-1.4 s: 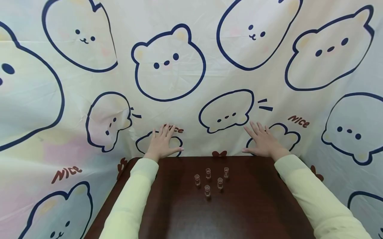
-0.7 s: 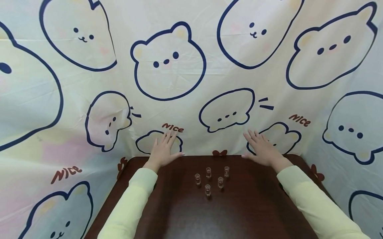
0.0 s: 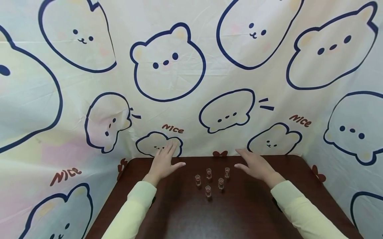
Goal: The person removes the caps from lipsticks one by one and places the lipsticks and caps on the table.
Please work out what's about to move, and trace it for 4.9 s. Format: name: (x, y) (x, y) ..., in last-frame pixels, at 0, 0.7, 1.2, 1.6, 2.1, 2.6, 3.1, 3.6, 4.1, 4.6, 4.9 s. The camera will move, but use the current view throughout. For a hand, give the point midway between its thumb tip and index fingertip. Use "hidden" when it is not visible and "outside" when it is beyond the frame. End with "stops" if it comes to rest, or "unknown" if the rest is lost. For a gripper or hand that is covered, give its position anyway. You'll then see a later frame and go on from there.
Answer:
metallic lipstick tube: (221, 187) (221, 187) (221, 187) (221, 187) (220, 187) (221, 187) (220, 183) (216, 178) (213, 174) (213, 170) (212, 168)
clear lipstick cap: (221, 181) (221, 181) (221, 181) (221, 181) (221, 182) (222, 181) (223, 179) (222, 175) (221, 171) (221, 167) (220, 166)
left hand: (177, 153) (181, 166) (184, 172) (186, 178) (189, 184) (191, 188) (192, 189) (195, 187) (199, 182) (202, 176) (202, 173)
right hand: (232, 158) (223, 173) (219, 179) (217, 183) (216, 184) (216, 185) (218, 181) (220, 175) (219, 171) (218, 167) (218, 166)

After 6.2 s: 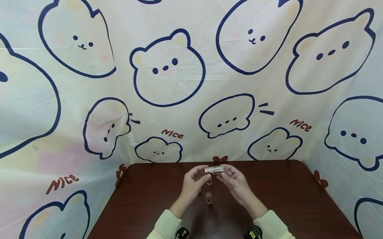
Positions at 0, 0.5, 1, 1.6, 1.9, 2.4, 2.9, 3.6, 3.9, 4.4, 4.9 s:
metallic lipstick tube: (212, 170) (211, 170) (211, 171) (207, 169) (205, 170) (201, 171) (198, 172) (192, 173) (187, 174) (179, 174) (173, 174)
clear lipstick cap: (220, 169) (220, 170) (220, 170) (225, 168) (227, 168) (235, 167) (243, 167) (259, 169) (266, 170) (276, 171) (284, 172)
left hand: (205, 171) (206, 171) (206, 172) (200, 171) (199, 171) (195, 171) (191, 172) (187, 173) (183, 175) (175, 177) (168, 178)
right hand: (217, 170) (217, 170) (216, 170) (222, 167) (225, 167) (232, 167) (241, 167) (257, 168) (264, 169) (273, 170) (281, 171)

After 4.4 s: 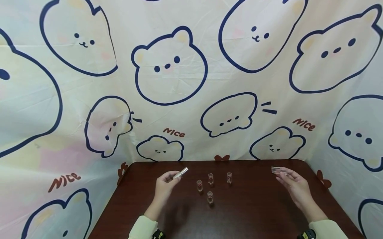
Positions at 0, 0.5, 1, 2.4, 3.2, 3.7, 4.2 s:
metallic lipstick tube: (181, 173) (174, 173) (168, 172) (150, 177) (146, 184) (143, 188) (137, 192)
clear lipstick cap: (278, 171) (287, 171) (292, 173) (302, 184) (304, 191) stops
left hand: (176, 176) (170, 177) (164, 176) (147, 180) (142, 186) (139, 189) (134, 194)
right hand: (275, 170) (283, 171) (289, 173) (300, 185) (301, 192) stops

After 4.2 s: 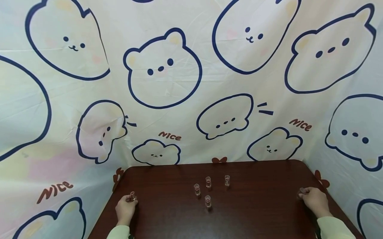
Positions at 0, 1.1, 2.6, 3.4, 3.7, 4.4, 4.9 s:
right hand: (298, 196) (301, 192) (216, 194) (202, 203) (202, 204) (202, 203) (203, 200)

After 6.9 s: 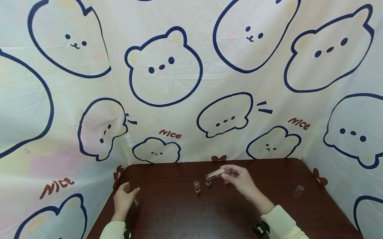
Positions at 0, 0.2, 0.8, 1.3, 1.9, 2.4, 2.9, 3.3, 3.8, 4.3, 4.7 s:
metallic lipstick tube: (213, 175) (215, 172) (218, 165) (219, 161) (219, 160) (218, 159) (217, 160) (215, 160) (214, 162) stops
clear lipstick cap: (220, 171) (223, 169) (227, 163) (228, 159) (228, 158) (227, 158) (226, 158) (224, 159) (223, 159) (221, 160) (220, 161)
left hand: (129, 186) (131, 182) (146, 173) (163, 170) (180, 167) (190, 165) (199, 164) (206, 162) (210, 163) stops
right hand: (217, 172) (218, 169) (222, 163) (224, 159) (223, 158) (221, 158) (219, 158) (218, 159) (217, 160) stops

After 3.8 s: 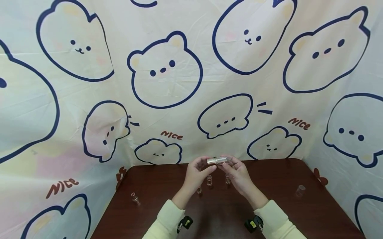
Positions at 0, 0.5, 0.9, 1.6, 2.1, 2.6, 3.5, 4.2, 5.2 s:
metallic lipstick tube: (214, 161) (213, 162) (213, 163) (212, 165) (205, 163) (201, 164) (190, 165) (183, 168) (178, 174)
clear lipstick cap: (223, 159) (222, 160) (221, 161) (221, 163) (228, 160) (234, 159) (252, 163) (265, 166) (280, 174)
left hand: (210, 162) (210, 163) (210, 164) (209, 165) (201, 165) (196, 165) (187, 165) (180, 170) (173, 177)
right hand: (218, 160) (216, 161) (216, 162) (215, 164) (224, 159) (229, 159) (247, 163) (261, 165) (277, 173)

